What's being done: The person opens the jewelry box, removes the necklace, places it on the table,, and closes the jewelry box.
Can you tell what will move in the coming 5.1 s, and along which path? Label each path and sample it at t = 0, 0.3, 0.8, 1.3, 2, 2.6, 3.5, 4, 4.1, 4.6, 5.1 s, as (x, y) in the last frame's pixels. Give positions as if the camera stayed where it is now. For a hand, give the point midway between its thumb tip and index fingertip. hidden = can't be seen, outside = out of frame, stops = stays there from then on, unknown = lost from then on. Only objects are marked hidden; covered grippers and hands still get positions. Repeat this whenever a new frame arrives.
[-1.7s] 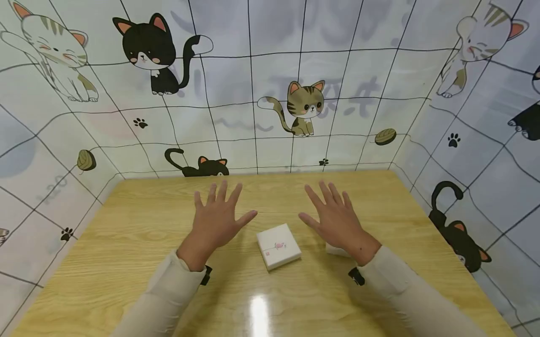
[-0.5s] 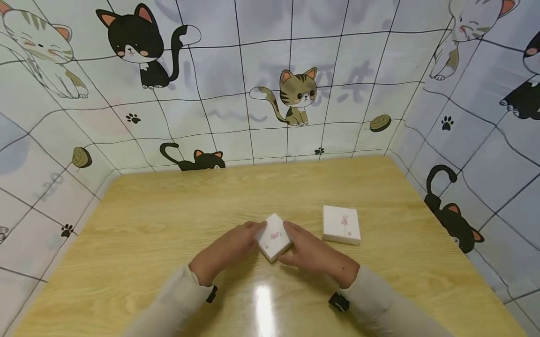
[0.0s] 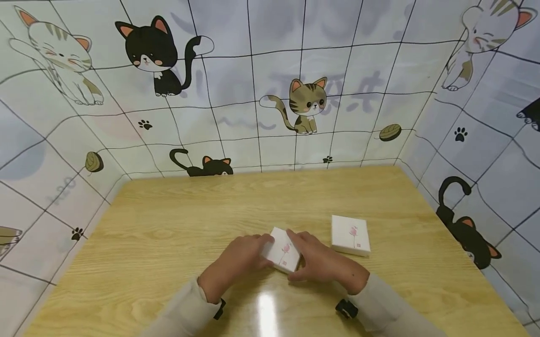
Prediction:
left hand: (276, 253) (277, 255) (284, 252) (286, 256) (288, 254) (286, 255) (285, 255) (285, 256) (285, 256) (285, 256) (284, 250)

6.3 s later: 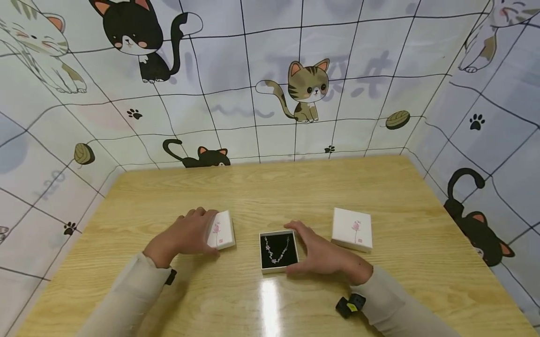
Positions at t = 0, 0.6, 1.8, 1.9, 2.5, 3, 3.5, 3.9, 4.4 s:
left hand: (222, 235) (220, 238) (282, 248) (282, 247) (279, 248) stops

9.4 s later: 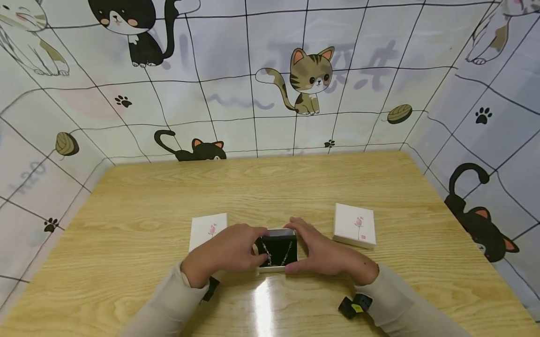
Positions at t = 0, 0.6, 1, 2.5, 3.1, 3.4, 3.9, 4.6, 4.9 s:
black foam insert: (278, 251) (277, 250) (276, 244) (277, 232) (278, 234) (277, 235) stops
silver necklace: (278, 257) (278, 256) (277, 251) (277, 228) (280, 228) (281, 227) (283, 224) stops
left hand: (273, 251) (274, 256) (274, 248) (277, 239) (276, 241) stops

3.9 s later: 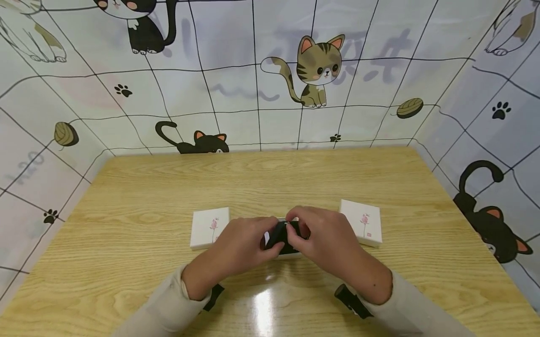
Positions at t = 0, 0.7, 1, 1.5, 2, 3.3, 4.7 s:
silver necklace: (288, 222) (292, 222) (292, 222) (294, 242) (296, 243) (296, 240) (294, 231)
left hand: (280, 242) (280, 242) (280, 241) (279, 241) (280, 242) (279, 236) (277, 231)
right hand: (293, 226) (294, 224) (295, 223) (296, 223) (296, 222) (296, 219) (303, 218)

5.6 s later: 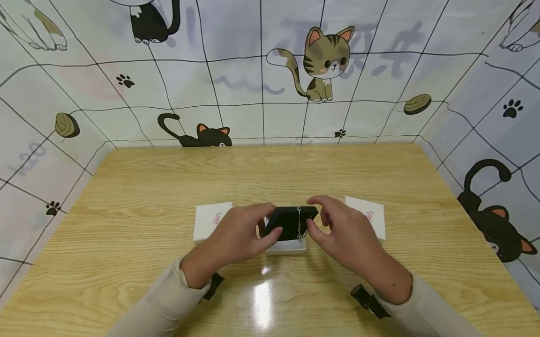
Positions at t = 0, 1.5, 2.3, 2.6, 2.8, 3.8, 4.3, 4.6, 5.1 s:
black foam insert: (289, 223) (284, 232) (282, 233) (282, 233) (282, 233) stops
silver necklace: (300, 226) (295, 234) stops
left hand: (283, 227) (290, 231) (290, 233) stops
right hand: (312, 214) (303, 222) (307, 226) (309, 225) (308, 225) (309, 222) (308, 227) (308, 231) (312, 226)

